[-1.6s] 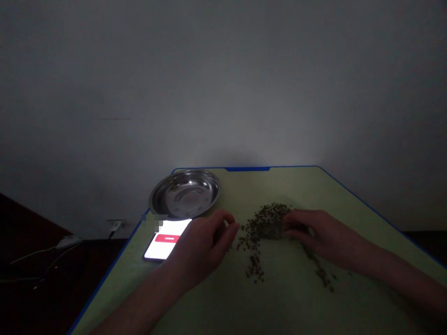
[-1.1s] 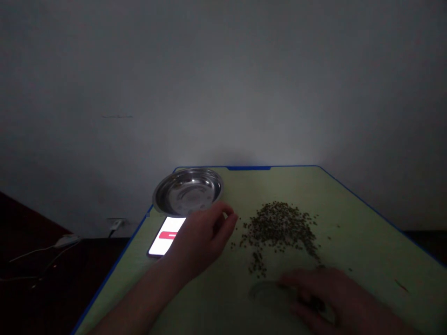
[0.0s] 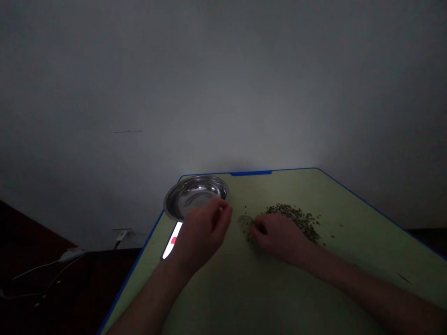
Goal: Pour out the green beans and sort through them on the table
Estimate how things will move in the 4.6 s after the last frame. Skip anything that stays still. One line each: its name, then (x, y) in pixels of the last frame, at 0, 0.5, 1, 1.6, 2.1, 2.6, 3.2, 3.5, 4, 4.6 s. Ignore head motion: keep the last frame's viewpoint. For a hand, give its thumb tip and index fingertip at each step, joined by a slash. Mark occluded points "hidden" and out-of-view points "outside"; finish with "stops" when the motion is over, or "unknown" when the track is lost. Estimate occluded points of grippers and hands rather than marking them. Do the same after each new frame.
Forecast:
clear plastic protractor: (248, 229) (287, 224) (281, 186) (251, 190) (249, 207) (256, 239) (280, 237) (298, 246) (284, 250) (290, 252)
left hand: (229, 211)/(228, 215) (231, 212)/(230, 218) (231, 214)/(230, 221) (232, 215)/(230, 223) (231, 215)/(228, 223) (233, 215)/(229, 224) (234, 216)/(229, 227) (236, 218)/(231, 228) stops
right hand: (253, 229)/(260, 239) (288, 217)/(303, 228) (278, 186)/(281, 187) (252, 190)/(252, 187) (248, 203)/(244, 201) (257, 234)/(251, 234) (285, 234)/(285, 242) (300, 240)/(303, 251) (286, 244)/(289, 253) (293, 249)/(294, 257)

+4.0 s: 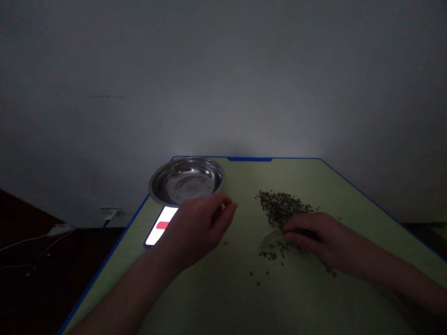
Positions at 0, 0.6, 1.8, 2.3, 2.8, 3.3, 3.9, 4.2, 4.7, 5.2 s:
clear plastic protractor: (282, 242) (288, 244) (297, 246) (289, 244) (270, 250) (216, 237) (251, 282) (282, 258) (292, 248) (280, 266)
pile of green beans: (286, 216) (287, 216) (288, 217) (286, 215) (285, 215) (285, 215) (285, 215) (285, 215) (285, 220) (290, 225)
left hand: (233, 207)/(229, 217) (234, 209)/(228, 217) (233, 212)/(229, 219) (233, 213)/(228, 219) (230, 209)/(225, 216) (210, 199)/(211, 202) (217, 202)/(215, 208) (221, 203)/(217, 209) (224, 207)/(219, 215) (224, 208)/(220, 217)
right hand: (285, 237)/(287, 246) (292, 242)/(291, 250) (302, 245)/(300, 253) (295, 242)/(295, 251) (274, 244)/(276, 253) (220, 226)/(219, 232) (250, 267)/(245, 270) (283, 253)/(278, 256) (298, 247)/(291, 250) (281, 258)/(274, 262)

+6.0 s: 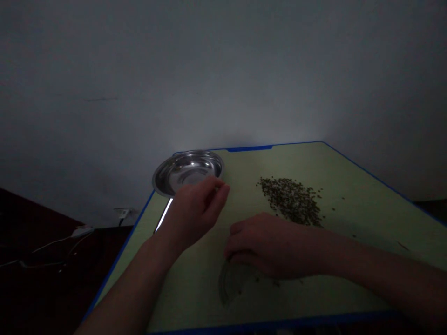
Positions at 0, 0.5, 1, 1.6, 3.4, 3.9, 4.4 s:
clear plastic protractor: (236, 277) (295, 237) (277, 272) (281, 300) (362, 232) (336, 250) (366, 249)
right hand: (235, 259)/(232, 270) (295, 229)/(291, 235) (271, 257)/(267, 263) (277, 281)/(267, 285) (370, 219)/(355, 217) (340, 236)/(320, 224) (365, 233)/(349, 232)

